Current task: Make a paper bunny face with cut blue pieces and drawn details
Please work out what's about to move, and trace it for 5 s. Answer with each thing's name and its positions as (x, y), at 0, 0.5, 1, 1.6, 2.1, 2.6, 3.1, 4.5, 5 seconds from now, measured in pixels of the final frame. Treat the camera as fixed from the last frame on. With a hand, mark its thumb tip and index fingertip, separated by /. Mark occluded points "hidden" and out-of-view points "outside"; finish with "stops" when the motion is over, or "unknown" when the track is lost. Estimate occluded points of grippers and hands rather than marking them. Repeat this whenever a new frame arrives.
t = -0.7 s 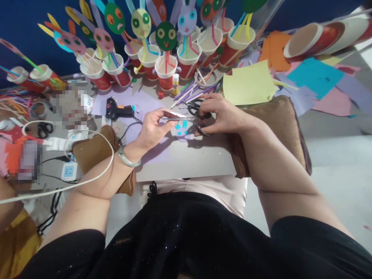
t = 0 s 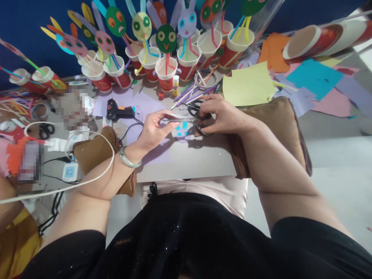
black-handled scissors: (191, 119) (192, 120) (192, 120) (192, 120) (192, 120) (192, 120) (207, 97) (189, 110) (190, 103)
left hand: (182, 122)/(178, 120) (181, 122)/(179, 121) (182, 122)/(178, 121) (183, 122)/(179, 121) (182, 123)/(179, 120) (182, 123)/(180, 120) (181, 120)/(178, 121) (180, 124)/(181, 129) (180, 123)/(179, 128)
right hand: (194, 132)/(206, 122) (195, 133)/(206, 122) (194, 132)/(206, 122) (194, 131)/(207, 122) (193, 131)/(206, 121) (193, 130)/(206, 121) (202, 118)/(207, 117) (182, 121)/(191, 123) (184, 116)/(192, 122)

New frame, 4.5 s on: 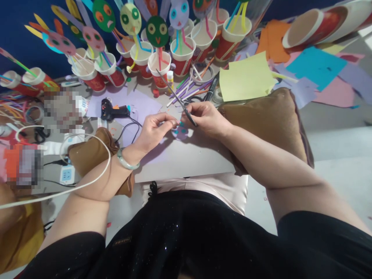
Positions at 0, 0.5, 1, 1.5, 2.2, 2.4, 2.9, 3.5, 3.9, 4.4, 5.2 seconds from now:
black-handled scissors: (183, 107) (185, 99) (182, 107) (182, 110) (181, 108) (180, 107) (182, 105) (185, 99) (180, 105) (181, 101) (190, 104)
small blue paper piece: (178, 122) (178, 122) (178, 119) (179, 122) (178, 121) (179, 122) (178, 121) (174, 118) (178, 121) (180, 122) (173, 117)
left hand: (176, 122)/(177, 127) (175, 121)/(175, 126) (176, 119)/(176, 124) (184, 124)/(181, 130) (182, 122)/(178, 125) (181, 124)/(178, 124) (179, 119)/(177, 123) (175, 115)/(173, 122) (179, 118)/(175, 123) (180, 121)/(178, 124) (175, 118)/(172, 119)
right hand: (177, 119)/(186, 120) (178, 114)/(188, 119) (179, 121)/(184, 119) (179, 125)/(184, 123) (176, 121)/(182, 120) (176, 119)/(183, 119) (177, 117)/(183, 119) (179, 114)/(190, 118) (177, 119)/(185, 121) (178, 117)/(188, 120) (188, 125)/(202, 110)

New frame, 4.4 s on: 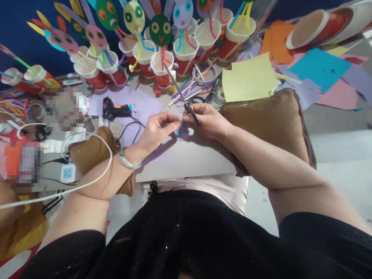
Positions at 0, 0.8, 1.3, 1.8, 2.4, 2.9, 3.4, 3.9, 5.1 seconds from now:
black-handled scissors: (184, 101) (193, 104) (190, 115) (190, 116) (191, 117) (191, 116) (191, 116) (192, 116) (196, 102)
small blue paper piece: (182, 122) (175, 117) (175, 118) (173, 118) (173, 118) (173, 118) (174, 118) (174, 118) (173, 113)
left hand: (182, 121)/(180, 124) (177, 117)/(174, 118) (176, 119)/(173, 117) (176, 117)/(174, 116) (177, 118)/(172, 116) (177, 118)/(173, 117) (177, 117)/(172, 117) (176, 117)/(172, 117) (170, 112)/(171, 115)
right hand: (181, 117)/(191, 120) (191, 125)/(205, 110) (193, 131)/(203, 116) (194, 130)/(197, 119) (194, 131)/(203, 119) (196, 128)/(203, 119) (195, 128)/(205, 118) (194, 127)/(205, 117) (196, 105)/(205, 102)

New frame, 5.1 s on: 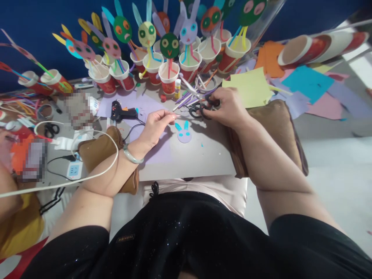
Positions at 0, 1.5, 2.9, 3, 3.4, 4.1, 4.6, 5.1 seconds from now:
black-handled scissors: (199, 108) (186, 122) stops
small blue paper piece: (178, 116) (182, 126) (177, 120) (177, 120) (178, 120) (183, 129) (183, 130) (183, 127)
left hand: (176, 116)/(176, 118) (182, 126)/(181, 127) (177, 120)/(175, 123) (177, 120)/(176, 123) (176, 121)/(176, 123) (192, 141)/(183, 136) (184, 136)/(182, 139) (182, 132)/(182, 135)
right hand: (198, 110)/(206, 108) (179, 125)/(186, 128) (183, 138)/(189, 140) (183, 139)/(189, 140) (187, 139)/(188, 141) (181, 134)/(188, 136) (179, 138)/(188, 139) (185, 130)/(188, 131)

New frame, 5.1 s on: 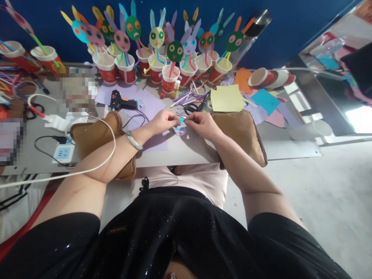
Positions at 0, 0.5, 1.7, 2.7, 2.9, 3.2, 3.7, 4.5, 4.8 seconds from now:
yellow glue stick: (177, 88) (177, 88) (178, 86) (192, 123) (187, 125) (185, 127) (185, 128) (195, 122) (191, 128)
left hand: (180, 124)/(180, 126) (181, 121)/(179, 124) (177, 127)/(177, 128) (178, 127)/(177, 128) (179, 126)/(177, 127) (178, 127)/(177, 129) stops
right hand: (184, 122)/(185, 124) (180, 120)/(185, 123) (174, 90)/(176, 88) (186, 128)/(188, 127) (182, 130)/(183, 129) (182, 132)/(182, 130) (183, 133)/(182, 130) (189, 125)/(192, 123) (186, 132)/(188, 128)

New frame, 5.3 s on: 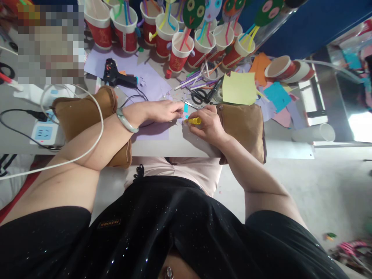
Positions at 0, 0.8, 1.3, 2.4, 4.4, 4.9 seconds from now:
yellow glue stick: (194, 121) (210, 104) (186, 77) (178, 75) stops
small blue paper piece: hidden hidden hidden (186, 105) (188, 118) (188, 118)
left hand: (181, 117)/(179, 118) (184, 116)/(178, 117) (181, 114)/(182, 117) (184, 106)/(182, 108) unknown
right hand: (189, 123)/(189, 121) (208, 105)/(211, 104) (180, 82)/(184, 77) (187, 105)/(189, 106) (184, 119)/(189, 121) (184, 120)/(189, 122)

